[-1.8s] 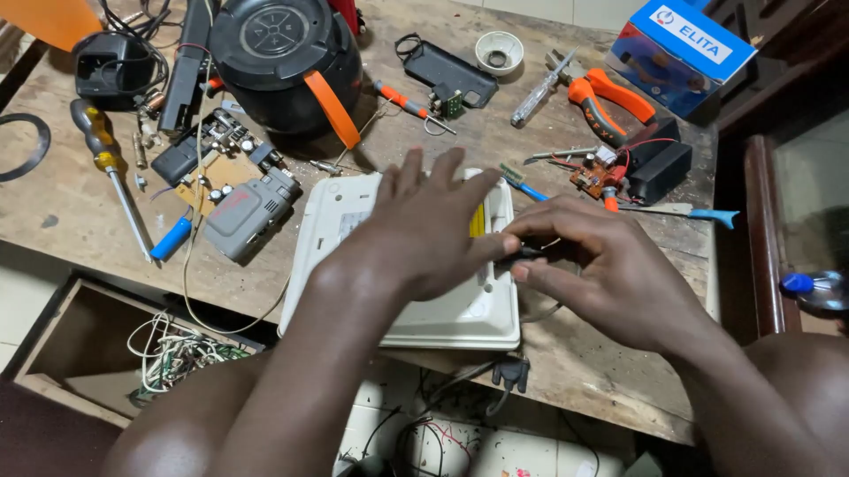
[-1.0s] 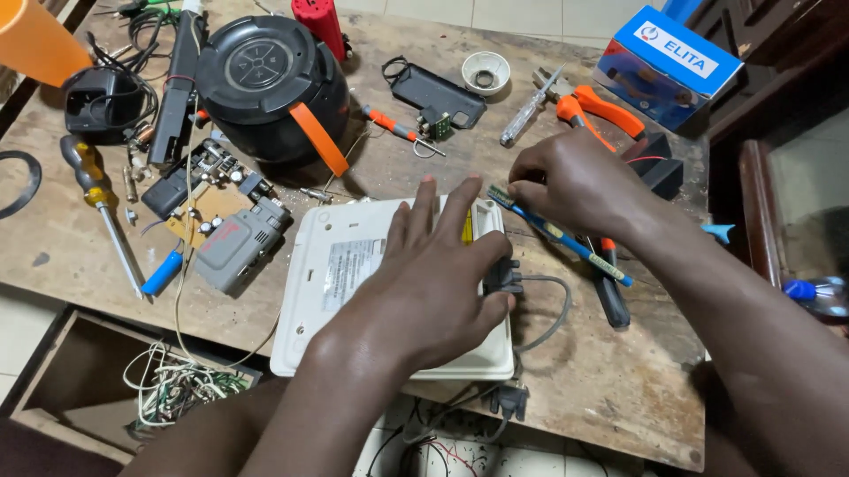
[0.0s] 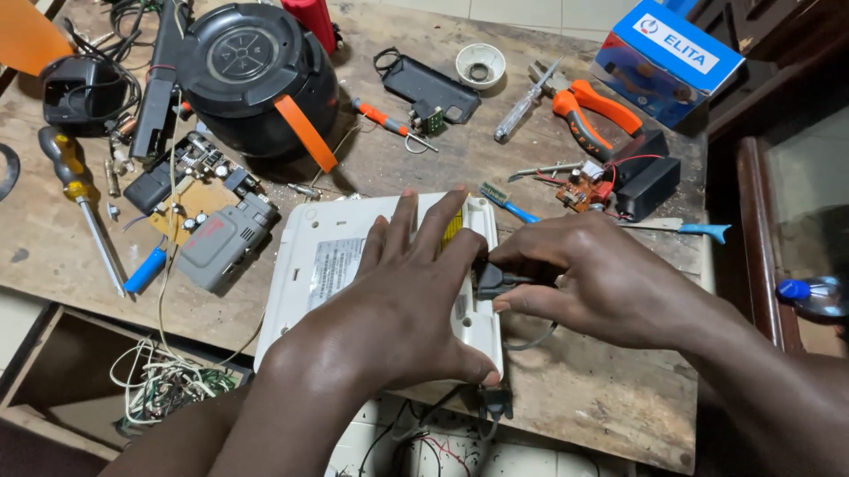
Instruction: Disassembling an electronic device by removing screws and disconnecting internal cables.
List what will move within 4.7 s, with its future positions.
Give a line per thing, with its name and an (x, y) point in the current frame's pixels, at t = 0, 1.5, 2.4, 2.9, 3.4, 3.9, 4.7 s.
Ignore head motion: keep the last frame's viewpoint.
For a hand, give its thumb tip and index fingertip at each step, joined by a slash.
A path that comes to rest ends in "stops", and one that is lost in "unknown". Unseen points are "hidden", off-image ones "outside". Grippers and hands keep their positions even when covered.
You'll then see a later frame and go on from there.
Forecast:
white telephone base: (378, 286) (401, 230) (399, 216) (407, 221) (408, 222) (408, 223) (416, 219)
dark serial cable with connectors: (496, 280) (510, 214) (495, 201) (504, 216) stops
left hand: (486, 383)/(476, 264) (369, 235)/(317, 183) (376, 236)/(325, 163) (397, 251)/(322, 154) (451, 260)/(391, 147) (470, 265)/(417, 167) (470, 260)/(423, 182)
right hand: (495, 311)/(488, 265) (518, 225)/(515, 243) (503, 207)/(498, 221) (510, 230)/(500, 242) (517, 226)/(515, 218) (515, 231)/(546, 210) (530, 220)/(519, 224)

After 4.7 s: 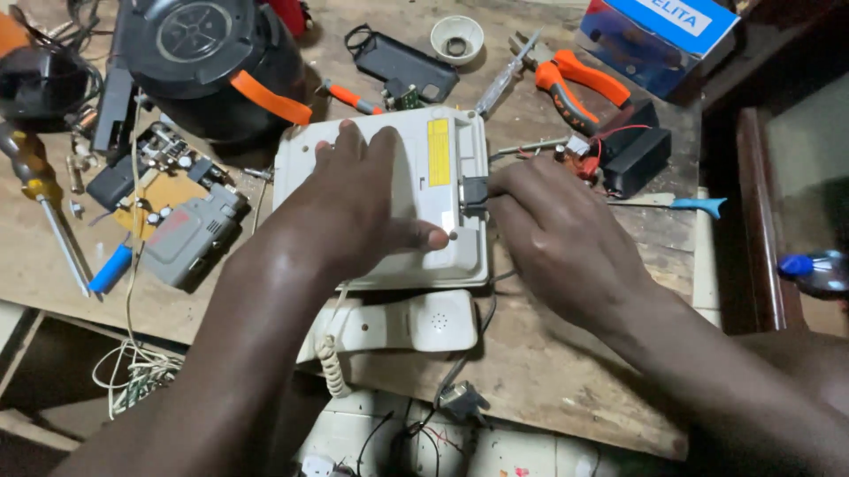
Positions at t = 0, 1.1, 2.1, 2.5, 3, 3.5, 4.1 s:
left hand: (444, 243)/(393, 161) (437, 242)/(385, 136) stops
right hand: (502, 197)/(492, 201) (495, 197)/(507, 214) (487, 183)/(485, 187) (489, 188)/(487, 188) (492, 174)/(483, 188) (492, 173)/(486, 177) (493, 181)/(493, 174)

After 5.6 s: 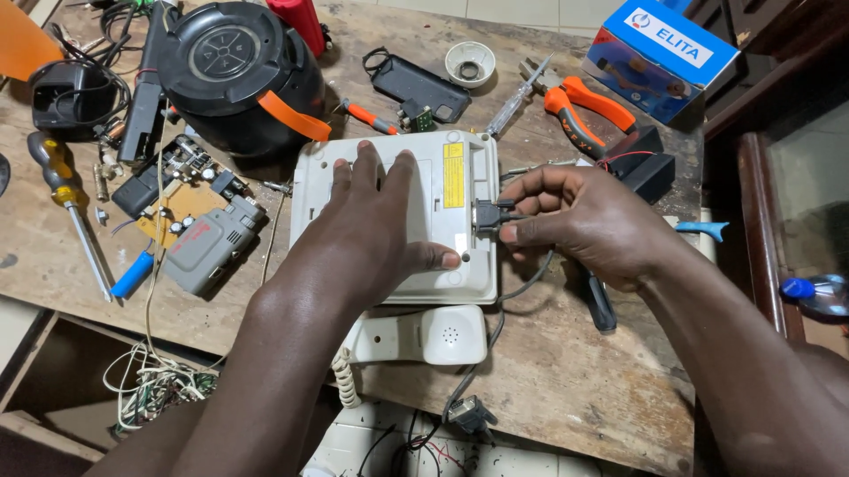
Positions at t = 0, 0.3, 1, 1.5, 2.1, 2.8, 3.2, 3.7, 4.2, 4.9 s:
left hand: (453, 261)/(402, 154) (452, 260)/(402, 153) (453, 262)/(403, 155) (452, 264)/(404, 153) (444, 268)/(402, 150) (448, 270)/(405, 154) (447, 270)/(403, 150) (495, 258)/(438, 140) (497, 263)/(483, 143) (495, 263)/(491, 164)
right hand: (506, 238)/(503, 207) (509, 229)/(501, 205) (501, 214)/(494, 214) (500, 212)/(493, 210) (509, 211)/(497, 210) (516, 199)/(502, 206) (504, 197)/(500, 198) (503, 201)/(501, 228) (491, 205)/(494, 204) (495, 207)/(501, 213)

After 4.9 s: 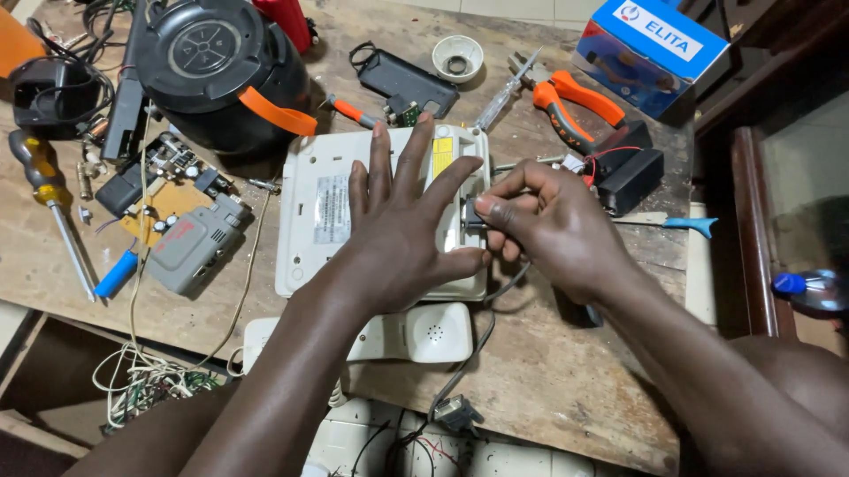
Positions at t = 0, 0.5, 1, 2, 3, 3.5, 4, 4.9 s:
dark serial cable with connectors: (475, 215) (474, 215) (476, 214) (476, 214) (481, 214) (524, 236) (547, 250) (524, 271)
left hand: (481, 262)/(476, 162) (476, 269)/(478, 174) (477, 269)/(482, 178) (473, 266)/(481, 182) (479, 264)/(485, 177) (482, 265)/(485, 168) (509, 284)/(515, 226) (508, 236)/(532, 268)
right hand: (479, 206)/(486, 212) (480, 211)/(486, 212) (484, 208)/(484, 207) (482, 213)/(489, 209) (488, 212)/(491, 211) (534, 230)/(526, 227) (569, 253)/(558, 234) (522, 318)/(506, 358)

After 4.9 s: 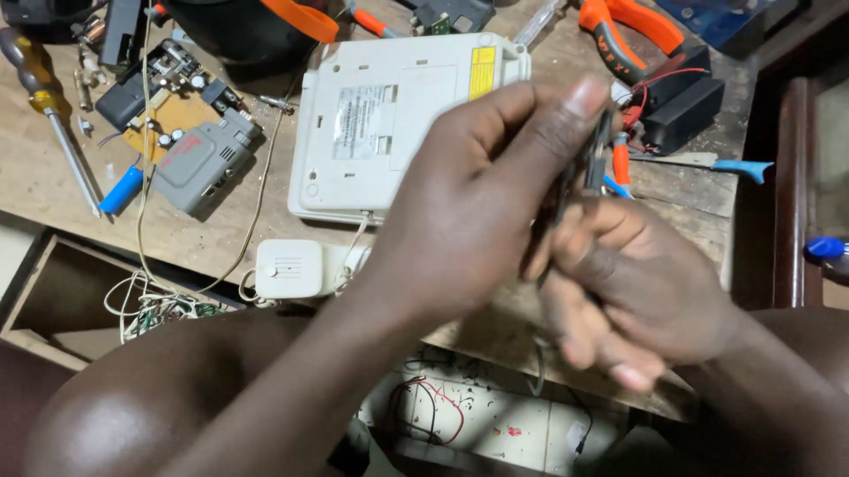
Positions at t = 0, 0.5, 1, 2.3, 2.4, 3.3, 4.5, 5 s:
white telephone handset: (312, 269) (312, 269) (312, 269) (312, 269) (312, 269) (312, 269) (378, 289) (341, 349)
dark serial cable with connectors: (584, 166) (394, 161) (281, 217) (558, 195) (545, 188) (480, 204) (462, 308) (481, 347)
white coiled handset cord: (350, 265) (350, 265) (350, 265) (363, 230) (361, 220) hidden hidden (321, 337)
left hand: (589, 93)/(602, 151) outside outside (369, 241)/(349, 261) (368, 231)/(346, 251) (361, 222)/(356, 233) (338, 230)/(327, 237) (274, 225)/(262, 234)
right hand: (567, 231)/(543, 276) (461, 372)/(439, 422) unknown

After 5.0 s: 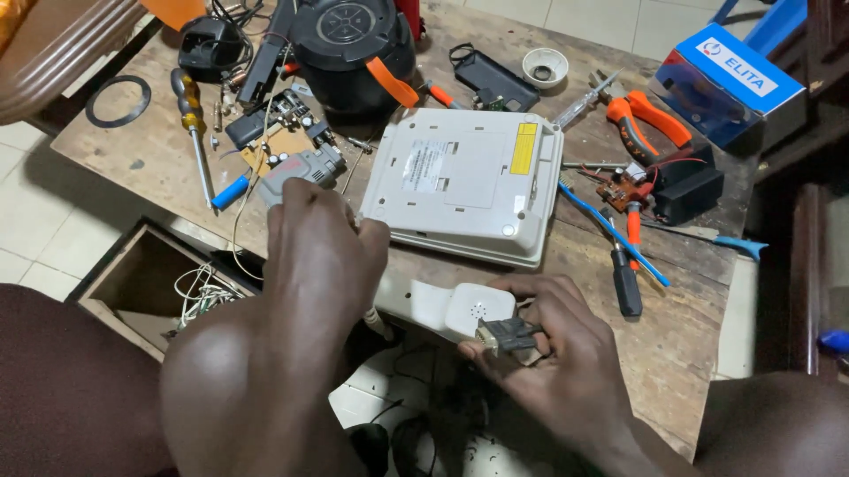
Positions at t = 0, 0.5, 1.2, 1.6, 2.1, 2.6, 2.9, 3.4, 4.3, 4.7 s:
white telephone handset: (414, 299) (319, 262) (425, 287) (434, 286) (429, 288) (430, 291) (463, 311) (528, 342) (544, 346) (544, 346)
dark serial cable with connectors: (505, 335) (431, 306) (512, 337) (510, 336) (507, 335) (535, 329) (551, 326) (637, 304) (617, 310) (619, 313)
white coiled handset cord: (374, 319) (248, 268) (290, 279) (311, 284) stops
left hand: (360, 224)/(346, 232) (201, 172)/(214, 183) (359, 252)/(366, 259) (465, 305)/(425, 257) (578, 367)/(566, 315) (488, 326)/(515, 290) (432, 316)/(419, 273) (486, 359)/(492, 319) (347, 188)/(358, 178) (199, 116)/(193, 90)
right hand: (465, 342)/(506, 328) (379, 317)/(416, 277) (475, 335)/(517, 323) (536, 322)/(556, 324) (499, 333)/(514, 322) (515, 328)/(524, 308) (531, 356)/(546, 307) (624, 331)/(672, 345) (646, 326)/(644, 335) (660, 315)/(655, 314)

